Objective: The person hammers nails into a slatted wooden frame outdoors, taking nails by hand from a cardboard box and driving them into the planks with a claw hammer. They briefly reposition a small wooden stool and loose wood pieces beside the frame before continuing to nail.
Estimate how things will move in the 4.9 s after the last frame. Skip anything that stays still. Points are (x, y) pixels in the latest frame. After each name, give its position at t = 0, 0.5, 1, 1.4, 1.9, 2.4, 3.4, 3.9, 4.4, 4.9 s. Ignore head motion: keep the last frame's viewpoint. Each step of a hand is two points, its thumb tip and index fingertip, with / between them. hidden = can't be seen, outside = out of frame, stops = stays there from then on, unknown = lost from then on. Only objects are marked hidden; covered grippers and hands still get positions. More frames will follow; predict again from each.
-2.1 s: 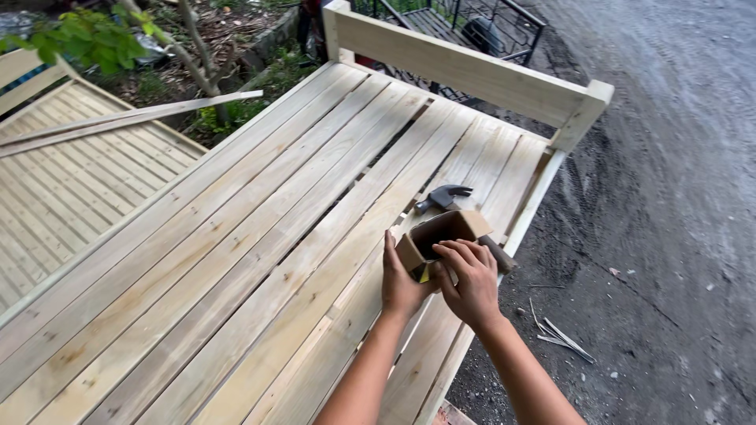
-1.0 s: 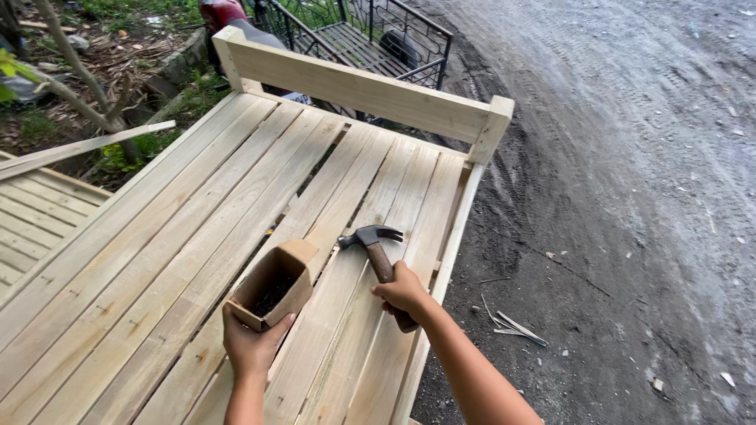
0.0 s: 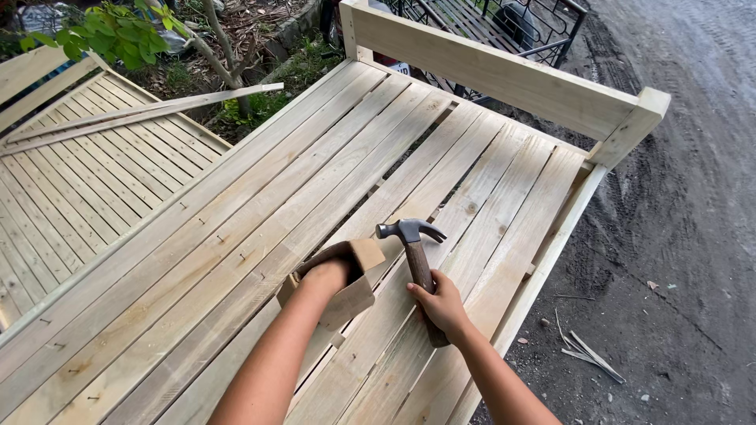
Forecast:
claw hammer: (419, 270) (413, 265) (435, 280) (534, 297) (540, 310) (536, 317) (550, 315) (563, 310) (563, 302) (503, 295)
small steel nail: hidden hidden (405, 290) (477, 288) (496, 280) (501, 290) (509, 287) stops
left hand: (354, 273)/(354, 264) (325, 273)/(328, 265) (410, 283)/(408, 278) (467, 294)/(477, 278) (487, 285)/(479, 248) (487, 291)/(481, 246) (492, 297)/(498, 255) (492, 298)/(488, 253) (476, 308)/(458, 272) (454, 290)/(443, 257)
right hand: (410, 285)/(417, 282) (400, 279)/(408, 279) (420, 293)/(426, 293) (506, 313)/(524, 312) (507, 325)/(520, 325) (504, 334)/(516, 332) (533, 342)/(545, 344) (541, 340)/(554, 333) (543, 327)/(555, 324) (497, 335)/(507, 301)

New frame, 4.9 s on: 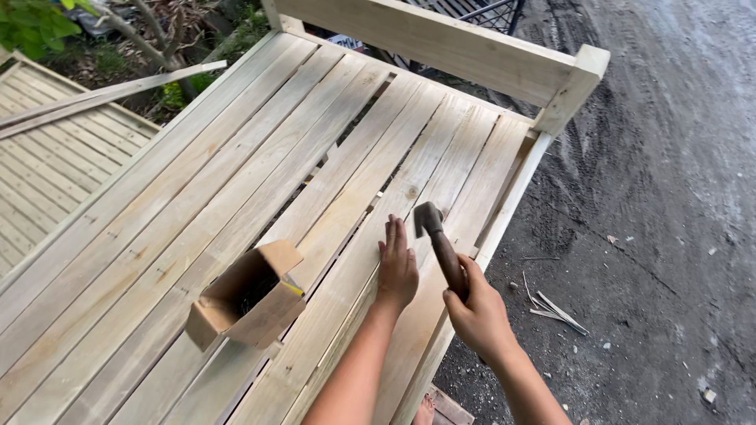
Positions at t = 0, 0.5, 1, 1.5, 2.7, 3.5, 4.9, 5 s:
claw hammer: (445, 254) (376, 260) (376, 260) (376, 260) hidden hidden hidden hidden
light wooden stool: (446, 410) (446, 410) (446, 410) (446, 410) (446, 410) (446, 410) (406, 424) outside
left hand: (409, 252)/(396, 220) (366, 299)/(341, 272) (368, 319)/(360, 286) (323, 391)/(284, 358) outside/(398, 414) outside (436, 424)/(417, 404) (439, 421)/(418, 403)
right hand: (448, 292)/(458, 258) (421, 287)/(418, 266) (400, 310)/(414, 273) (369, 365)/(358, 341) outside/(451, 397) outside/(489, 404) (421, 402)/(425, 387) (423, 403)/(428, 394)

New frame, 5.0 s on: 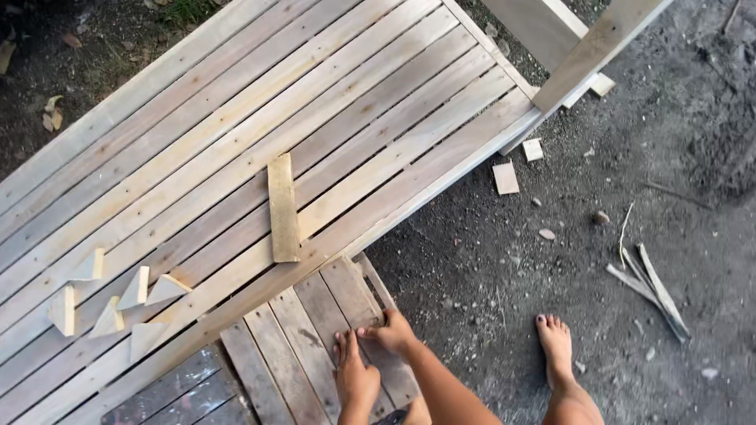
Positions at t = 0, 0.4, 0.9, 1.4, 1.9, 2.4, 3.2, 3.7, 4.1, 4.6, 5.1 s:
light wooden stool: (319, 348) (432, 298) (512, 253) (542, 224) (542, 224) (542, 224) (542, 224) (530, 238) (509, 209) (521, 198) (521, 198)
dark paint-stained wooden stool: (177, 396) (177, 396) (177, 396) (177, 396) outside outside (359, 304) (363, 294) stops
left hand: (368, 363)/(349, 322) (477, 314)/(464, 271) (527, 267)/(517, 229) (407, 301)/(368, 280) outside outside/(273, 418) (452, 327)/(411, 300) (495, 244)/(470, 258) (468, 229)/(450, 251) (471, 229)/(418, 227) (472, 132)/(380, 128)
right hand: (351, 330)/(371, 317) (470, 262)/(478, 254) (559, 210)/(581, 183) (406, 254)/(395, 219) (226, 422)/(262, 363) (237, 402)/(258, 381) (421, 272)/(426, 262) (552, 192)/(584, 179) (527, 179)/(551, 168) (500, 174)/(520, 124) (444, 118)/(430, 133)

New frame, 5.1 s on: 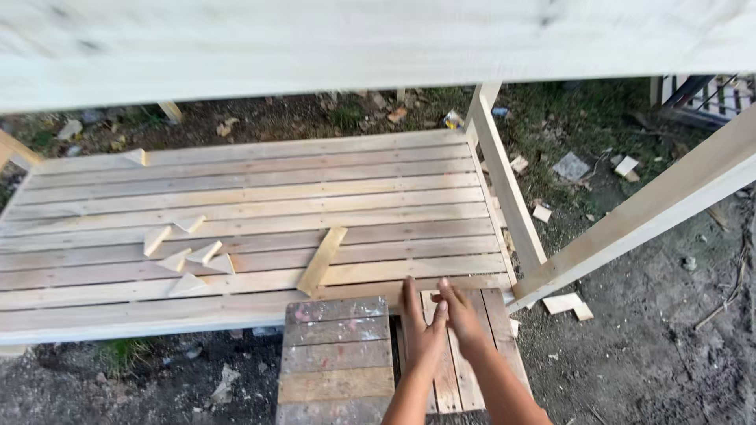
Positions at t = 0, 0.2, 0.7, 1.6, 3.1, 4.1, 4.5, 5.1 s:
left hand: (445, 292)/(406, 265) (392, 259)/(401, 249) (411, 18)/outside outside outside outside outside outside
right hand: (441, 278)/(434, 281) (417, 277)/(391, 258) (456, 18)/outside outside (426, 42)/outside outside outside outside

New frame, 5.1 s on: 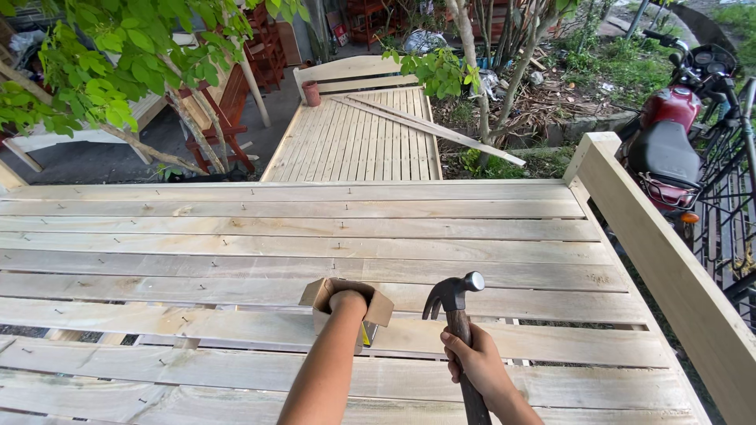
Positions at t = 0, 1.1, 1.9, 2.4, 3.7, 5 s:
claw hammer: (461, 336) outside outside (569, 396) (542, 367) (542, 367)
small steel nail: hidden outside outside outside hidden (389, 362)
left hand: (357, 304)/(351, 302) outside/(490, 421) outside outside outside (392, 356)/(392, 349)
right hand: (444, 333)/(446, 341) outside outside (550, 379)/(559, 357) outside (426, 358)/(419, 337)

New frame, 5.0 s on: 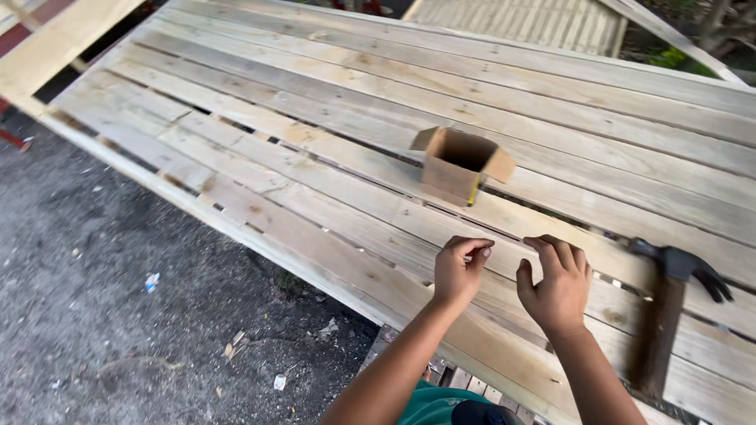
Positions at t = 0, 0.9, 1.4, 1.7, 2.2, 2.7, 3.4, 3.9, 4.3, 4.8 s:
claw hammer: (665, 316) (665, 316) (676, 339) (673, 336) (719, 389) outside (633, 423) (644, 385) (616, 315) (575, 268)
small steel nail: (486, 250) (548, 304) (576, 360) (578, 354) (578, 351) (577, 359) (581, 354) (581, 354) hidden hidden
left hand: (488, 247)/(490, 241) (552, 302)/(548, 298) (576, 362)/(569, 355) (578, 353)/(572, 348) (579, 351)/(572, 348) (575, 362)/(565, 356) (539, 329)/(564, 303) (528, 289)/(543, 261) (476, 155)/(481, 152) (476, 192)/(477, 192)
right hand: (526, 263)/(528, 240) (631, 325)/(649, 299) (641, 363)/(683, 371) (643, 352)/(666, 356) (668, 405)/(683, 388) outside outside (622, 385)/(642, 383) (593, 305)/(597, 314) (556, 267)/(557, 275)

